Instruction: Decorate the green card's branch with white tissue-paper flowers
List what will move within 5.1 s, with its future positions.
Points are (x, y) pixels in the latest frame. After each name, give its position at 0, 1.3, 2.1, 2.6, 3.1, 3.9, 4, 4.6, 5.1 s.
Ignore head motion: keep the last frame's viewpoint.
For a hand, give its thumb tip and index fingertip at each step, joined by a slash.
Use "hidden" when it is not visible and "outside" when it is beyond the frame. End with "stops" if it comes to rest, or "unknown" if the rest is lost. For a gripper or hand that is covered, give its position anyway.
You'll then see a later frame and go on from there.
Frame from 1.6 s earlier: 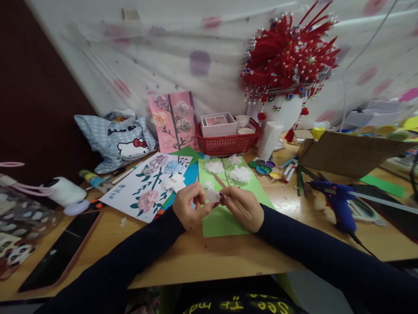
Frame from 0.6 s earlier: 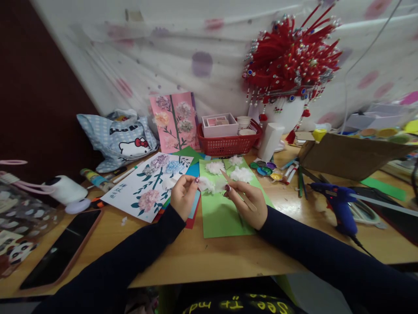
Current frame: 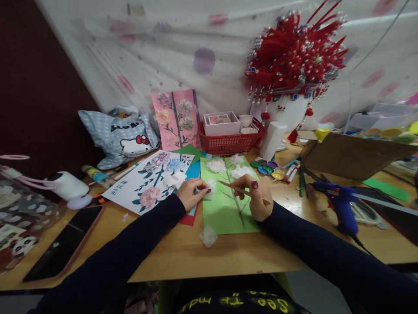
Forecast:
wooden stick tool: (240, 190) (226, 197) (232, 194) (234, 196) (229, 196) (227, 196) (231, 193) (229, 184) (229, 186)
white tissue-paper piece: (208, 236) (208, 236) (209, 238) (209, 192) (210, 189) (208, 187) hidden hidden hidden
small stack of white tissue squares: hidden hidden hidden hidden hidden hidden (176, 183) (181, 183) (177, 169)
left hand: (209, 188)/(207, 191) (214, 208)/(208, 178) (210, 229)/(209, 221) (209, 195)/(207, 196) (210, 194)/(209, 186) (213, 200)/(206, 178) (213, 201)/(206, 178) (178, 175)/(177, 172) (175, 169)/(170, 169)
right hand: (250, 182)/(231, 190) (220, 189)/(223, 199) (234, 180)/(228, 195) (241, 183)/(232, 198) (228, 188)/(226, 198) (223, 190)/(224, 199) (231, 184)/(227, 195) (229, 189)/(225, 188) (229, 192)/(222, 193)

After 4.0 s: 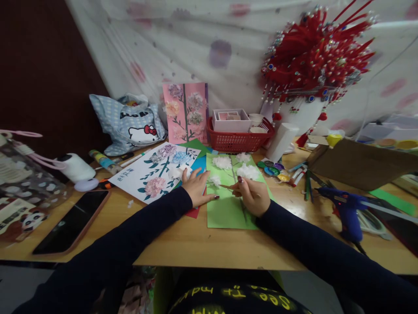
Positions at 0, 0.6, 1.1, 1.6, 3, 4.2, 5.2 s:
wooden stick tool: (238, 189) (238, 180) (237, 183) (238, 186) stops
small stack of white tissue squares: (182, 175) (186, 176) (184, 161) (227, 195) (214, 187) (192, 179) (192, 179)
left hand: (218, 196)/(212, 173) (185, 168)/(184, 164) (183, 161)/(178, 161) (227, 201)/(216, 198) (216, 193)/(208, 185) (221, 198)/(231, 195) (221, 198)/(229, 196)
right hand: (239, 181)/(233, 191) (237, 185)/(234, 184) (237, 188)/(229, 188) (228, 201)/(236, 204) (233, 202)/(244, 206) (231, 201)/(243, 205) (229, 200)/(241, 204)

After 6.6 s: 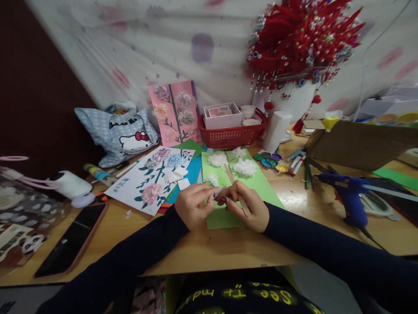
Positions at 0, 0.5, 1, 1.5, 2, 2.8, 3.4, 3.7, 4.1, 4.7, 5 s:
wooden stick tool: (234, 186) (234, 186) (235, 187) (235, 185) (235, 185) (236, 172) (254, 175) (242, 181) (239, 181) (236, 183) (244, 179)
white tissue-paper piece: (216, 194) (216, 192) (210, 188) (214, 192) (216, 194) (222, 181) (222, 186) (217, 181) (218, 180) (217, 181) hidden
left hand: (212, 195)/(221, 192) (207, 191)/(216, 188) (200, 183)/(207, 186) (206, 190)/(211, 192) (210, 190)/(215, 190) (218, 183)/(220, 179) (220, 184)/(217, 184) (215, 176)/(215, 175) (213, 199)/(206, 179) stops
right hand: (225, 201)/(237, 202) (226, 198)/(236, 200) (226, 198)/(236, 201) (221, 199)/(234, 198) (225, 196)/(237, 198) (227, 184)/(237, 186) (269, 156)/(245, 177) (243, 167)/(233, 185) (238, 168)/(232, 184) (234, 170)/(227, 187) (248, 162)/(237, 181)

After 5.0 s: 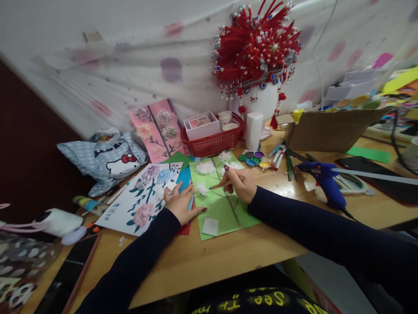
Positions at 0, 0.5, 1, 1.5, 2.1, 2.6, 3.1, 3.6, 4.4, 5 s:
wooden stick tool: (225, 183) (223, 174) (223, 187) (214, 196) (214, 194) (214, 194) (214, 193) (217, 190) (219, 189) (228, 180)
white tissue-paper piece: (210, 227) (210, 221) (201, 197) (210, 210) (208, 209) (209, 208) (209, 208) (207, 206) (208, 204) (194, 186)
left hand: (204, 208)/(197, 189) (213, 217)/(206, 216) (212, 207)/(196, 203) (219, 225)/(205, 215) (207, 204)/(208, 211) (209, 208)/(208, 211) (207, 207)/(209, 211) (204, 202)/(203, 206) (202, 200)/(202, 204) (186, 183)/(187, 188)
right hand: (225, 167)/(221, 186) (229, 168)/(222, 177) (213, 196)/(217, 203) (212, 213)/(213, 215) (213, 208)/(212, 212) (214, 207)/(213, 212) (214, 207)/(213, 212) (214, 203)/(214, 208) (215, 201)/(216, 205) (222, 192)/(222, 194)

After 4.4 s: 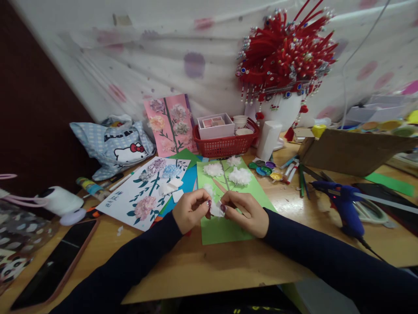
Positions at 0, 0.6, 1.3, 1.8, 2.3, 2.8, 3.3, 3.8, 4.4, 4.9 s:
wooden stick tool: (230, 195) (240, 187) (265, 211) (263, 205) (223, 209) (217, 207) (214, 208) (216, 208) (225, 200) (223, 202)
white tissue-paper piece: (216, 208) (203, 188) (204, 187) (206, 192) (209, 192) (205, 191) (204, 192) hidden hidden hidden
white tissue-paper piece: hidden (227, 198) (210, 211) stops
left hand: (212, 204)/(210, 208) (196, 184)/(195, 189) (198, 184)/(197, 185) (201, 187)/(201, 190) (205, 190)/(206, 191) (201, 197)/(205, 187) (204, 210)/(205, 187) (204, 210)/(205, 187) (203, 209)/(207, 188) (198, 193)/(200, 187)
right hand: (224, 207)/(224, 211) (232, 198)/(232, 201) (261, 234)/(253, 225) (277, 225)/(253, 217) (219, 208)/(217, 212) (215, 208)/(215, 210) (210, 210)/(214, 214) (207, 205)/(216, 215) (222, 189)/(218, 199) (220, 196)/(216, 202)

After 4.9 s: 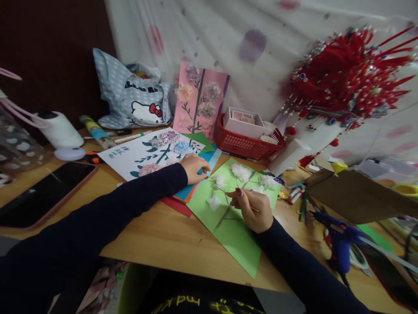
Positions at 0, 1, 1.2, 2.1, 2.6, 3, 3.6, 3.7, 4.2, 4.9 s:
wooden stick tool: (236, 199) (242, 195) (242, 195) (231, 204) (222, 202) (221, 201) (231, 196) (237, 195) (261, 232) (250, 198)
white tissue-paper piece: (214, 202) (214, 198) (215, 197) (219, 184) hidden hidden hidden hidden hidden hidden
left hand: (208, 181)/(210, 175) (216, 192)/(212, 191) (215, 197)/(211, 194) (212, 192)/(215, 175) (210, 194)/(215, 178) (211, 194)/(216, 179) (212, 193)/(216, 178) (212, 193)/(216, 178) (205, 177)/(212, 170) (209, 217)/(206, 198)
right hand: (238, 192)/(227, 196) (247, 187)/(232, 192) (247, 187)/(233, 192) (229, 198)/(225, 206) (218, 199)/(220, 209) (216, 197)/(216, 203) (227, 188)/(225, 199) (239, 186)/(229, 195) (264, 247)/(252, 235) (239, 193)/(234, 193)

